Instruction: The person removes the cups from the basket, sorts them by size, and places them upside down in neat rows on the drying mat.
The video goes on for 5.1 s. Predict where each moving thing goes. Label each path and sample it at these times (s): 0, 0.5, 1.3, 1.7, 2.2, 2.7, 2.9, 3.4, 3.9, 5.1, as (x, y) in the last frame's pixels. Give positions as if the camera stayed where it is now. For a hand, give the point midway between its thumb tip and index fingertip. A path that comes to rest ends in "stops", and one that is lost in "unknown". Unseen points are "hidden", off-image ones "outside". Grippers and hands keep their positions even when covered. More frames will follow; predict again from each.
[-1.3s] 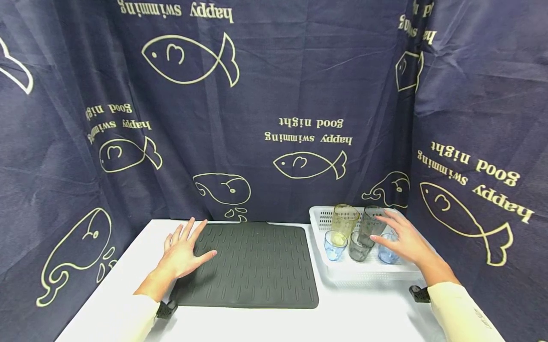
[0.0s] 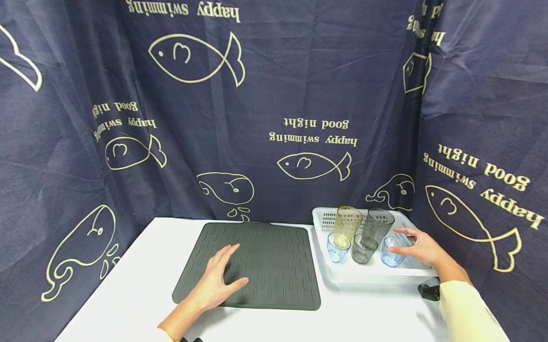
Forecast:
short blue transparent cup: (394, 251) (394, 251) (394, 251) (393, 252) (393, 250) (393, 246) (392, 244) (389, 243) (372, 243) (311, 268)
left hand: (243, 263) (254, 273) (272, 281) (281, 282) (281, 283) (279, 281) (278, 279) (277, 277) (278, 276) (293, 270)
right hand: (394, 242) (398, 244) (399, 248) (399, 251) (399, 251) (399, 245) (399, 244) (392, 242) (373, 244) (313, 269)

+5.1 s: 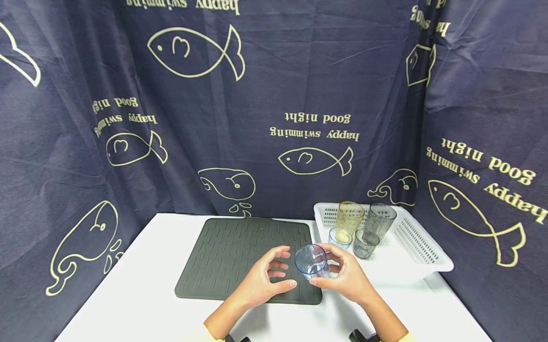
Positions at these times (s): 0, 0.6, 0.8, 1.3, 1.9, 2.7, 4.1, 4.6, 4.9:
short blue transparent cup: (313, 263) (298, 268) (297, 269) (297, 270) (293, 270) (286, 274) (270, 262) (262, 255) (262, 251)
left hand: (294, 266) (295, 267) (294, 267) (294, 268) (285, 268) (276, 275) (225, 272) (201, 277) (197, 276)
right hand: (314, 264) (300, 271) (298, 272) (296, 272) (299, 267) (293, 276) (276, 261) (269, 254) (269, 250)

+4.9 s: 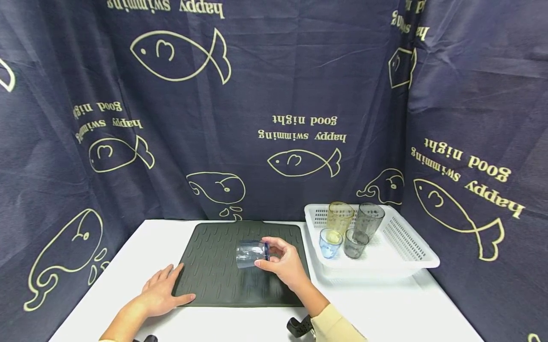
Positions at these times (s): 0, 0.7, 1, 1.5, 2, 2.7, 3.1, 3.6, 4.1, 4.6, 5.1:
short blue transparent cup: (253, 255) (245, 242) (239, 240) (234, 239) (226, 238) (219, 239) (217, 239) (213, 240) stops
right hand: (259, 253) (251, 240) (244, 239) (236, 236) (229, 232) (220, 235) (217, 236) (214, 235) (213, 236) (220, 240) (230, 245)

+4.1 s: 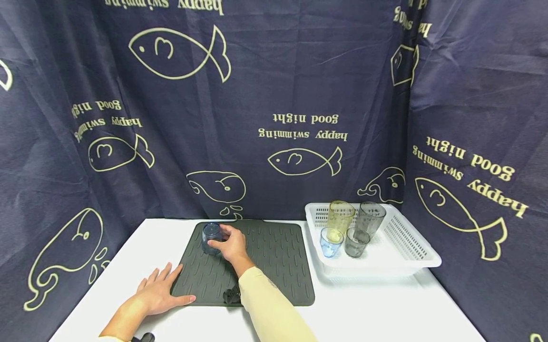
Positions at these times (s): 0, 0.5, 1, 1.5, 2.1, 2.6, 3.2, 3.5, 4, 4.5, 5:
right hand: (214, 235) (220, 239) (231, 244) (247, 254) (271, 267) (290, 276) (313, 274) (323, 271) (352, 252) (367, 234) (367, 226)

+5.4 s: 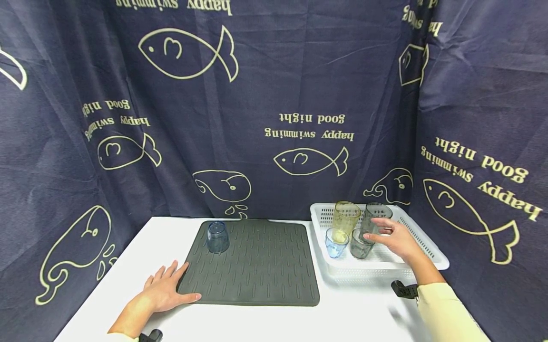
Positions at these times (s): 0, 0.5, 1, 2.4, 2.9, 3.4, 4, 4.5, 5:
short gray transparent cup: (361, 244) (361, 244) (361, 244) (359, 246) (361, 244) (364, 240) (358, 237) (348, 238) (335, 247)
left hand: (192, 281) (191, 281) (195, 279) (248, 282) (258, 282) (266, 278) (270, 274) (275, 273) (283, 273)
right hand: (370, 229) (368, 236) (368, 238) (364, 243) (365, 243) (366, 240) (359, 234) (348, 236) (333, 245)

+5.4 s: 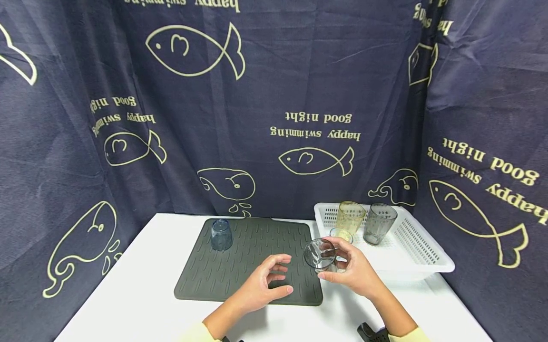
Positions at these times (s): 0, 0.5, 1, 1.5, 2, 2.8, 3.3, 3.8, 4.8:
short gray transparent cup: (322, 256) (306, 266) (297, 269) (297, 272) (297, 272) (292, 274) (290, 276) (287, 275) (276, 260)
left hand: (293, 274) (295, 271) (294, 267) (296, 269) (294, 270) (284, 272) (282, 275) (279, 273) (234, 274)
right hand: (321, 258) (309, 267) (301, 272) (298, 275) (297, 274) (299, 274) (297, 277) (294, 275) (283, 261)

